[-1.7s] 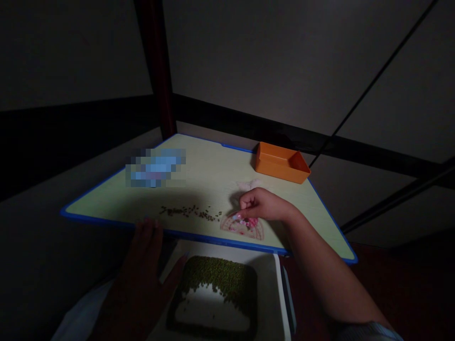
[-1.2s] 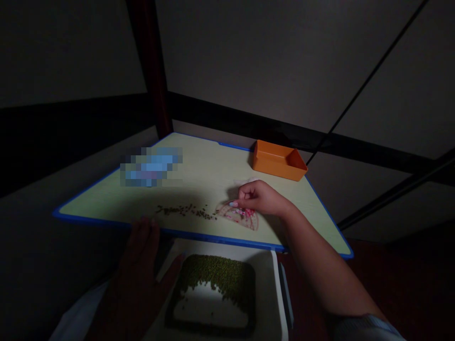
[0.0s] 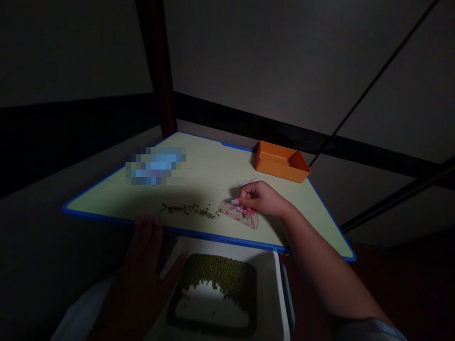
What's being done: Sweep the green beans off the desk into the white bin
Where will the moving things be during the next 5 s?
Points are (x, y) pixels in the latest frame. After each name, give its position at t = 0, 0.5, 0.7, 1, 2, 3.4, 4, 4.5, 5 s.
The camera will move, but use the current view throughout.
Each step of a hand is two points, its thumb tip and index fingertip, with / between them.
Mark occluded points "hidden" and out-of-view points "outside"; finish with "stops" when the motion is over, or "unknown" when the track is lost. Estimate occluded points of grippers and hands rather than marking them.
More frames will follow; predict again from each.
clear pink plastic protractor: (239, 213) (240, 212) (241, 214) (239, 213) (236, 223) (249, 215) (251, 202) (240, 211) (218, 218)
left hand: (183, 255)/(160, 221) (183, 255)/(160, 221) (182, 255)/(160, 222) (182, 255)/(160, 221) (180, 255)/(159, 221) (180, 254)/(158, 222) (181, 255)/(159, 221) (183, 255)/(159, 222) (177, 254)/(148, 222)
right hand: (231, 206)/(243, 208) (234, 202)/(246, 206) (233, 205)/(245, 208) (233, 204)/(244, 207) (231, 211)/(244, 213) (244, 203)/(255, 208) (248, 192)/(258, 197) (237, 198)/(249, 203) (212, 200)/(229, 208)

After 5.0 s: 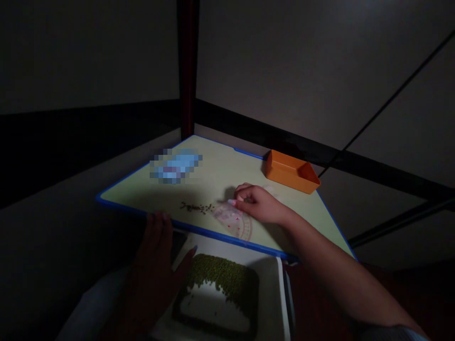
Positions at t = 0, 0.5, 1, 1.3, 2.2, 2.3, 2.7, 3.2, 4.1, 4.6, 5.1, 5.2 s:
clear pink plastic protractor: (234, 220) (184, 201) (205, 205) (220, 207) (236, 186) (234, 184) (229, 191) (232, 205) (252, 214) (254, 222) stops
small pile of green mung beans: (201, 208) (197, 208) (209, 207) (222, 209) (229, 211) (229, 211) (229, 211) (227, 215) stops
right hand: (229, 202)/(244, 211) (184, 186)/(193, 193) (209, 190)/(215, 197) (224, 192)/(229, 201) (236, 175)/(242, 181) (234, 176)/(239, 179) (226, 182)/(231, 185) (228, 195)/(233, 199) (249, 207)/(262, 209) (247, 215)/(259, 216) stops

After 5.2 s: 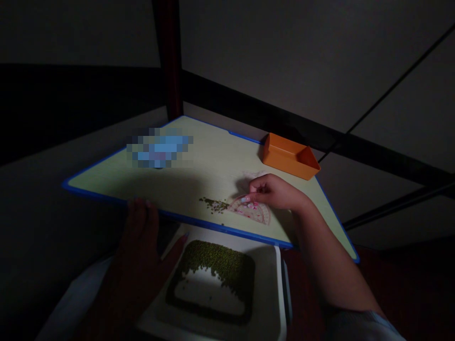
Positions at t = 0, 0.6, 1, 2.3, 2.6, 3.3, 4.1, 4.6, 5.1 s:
clear pink plastic protractor: (250, 209) (247, 215) (243, 216) (251, 207) (252, 209) (253, 208) (250, 209) (250, 212) (240, 217)
right hand: (243, 202)/(256, 204) (240, 205)/(254, 208) (236, 206)/(250, 209) (246, 197)/(258, 200) (247, 199)/(259, 202) (248, 196)/(259, 200) (245, 201)/(256, 204) (244, 203)/(256, 206) (234, 207)/(248, 213)

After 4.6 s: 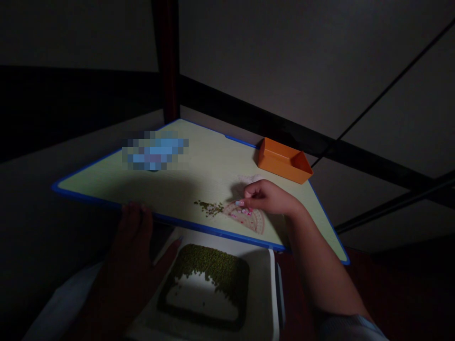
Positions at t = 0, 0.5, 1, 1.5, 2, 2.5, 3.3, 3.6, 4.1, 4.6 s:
clear pink plastic protractor: (245, 216) (235, 220) (248, 218) (253, 212) (251, 216) (252, 217) (249, 216) (249, 215) (250, 210) (256, 199)
right hand: (239, 207)/(251, 210) (229, 211)/(243, 217) (244, 206)/(255, 212) (252, 199)/(260, 205) (248, 202)/(258, 208) (251, 204)/(259, 210) (247, 203)/(255, 209) (244, 202)/(254, 209) (247, 199)/(256, 205) (253, 189)/(263, 195)

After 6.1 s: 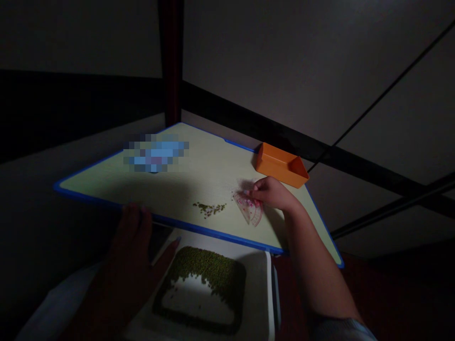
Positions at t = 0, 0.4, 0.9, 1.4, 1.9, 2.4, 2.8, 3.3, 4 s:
clear pink plastic protractor: (250, 207) (247, 210) (244, 213) (246, 207) (246, 206) (242, 207) (243, 201) (238, 204) (239, 205)
right hand: (247, 194)/(256, 202) (244, 197)/(252, 204) (242, 199)/(251, 206) (245, 194)/(253, 202) (244, 193)/(253, 202) (238, 194)/(249, 202) (243, 189)/(251, 198) (237, 191)/(245, 200) (235, 192)/(244, 201)

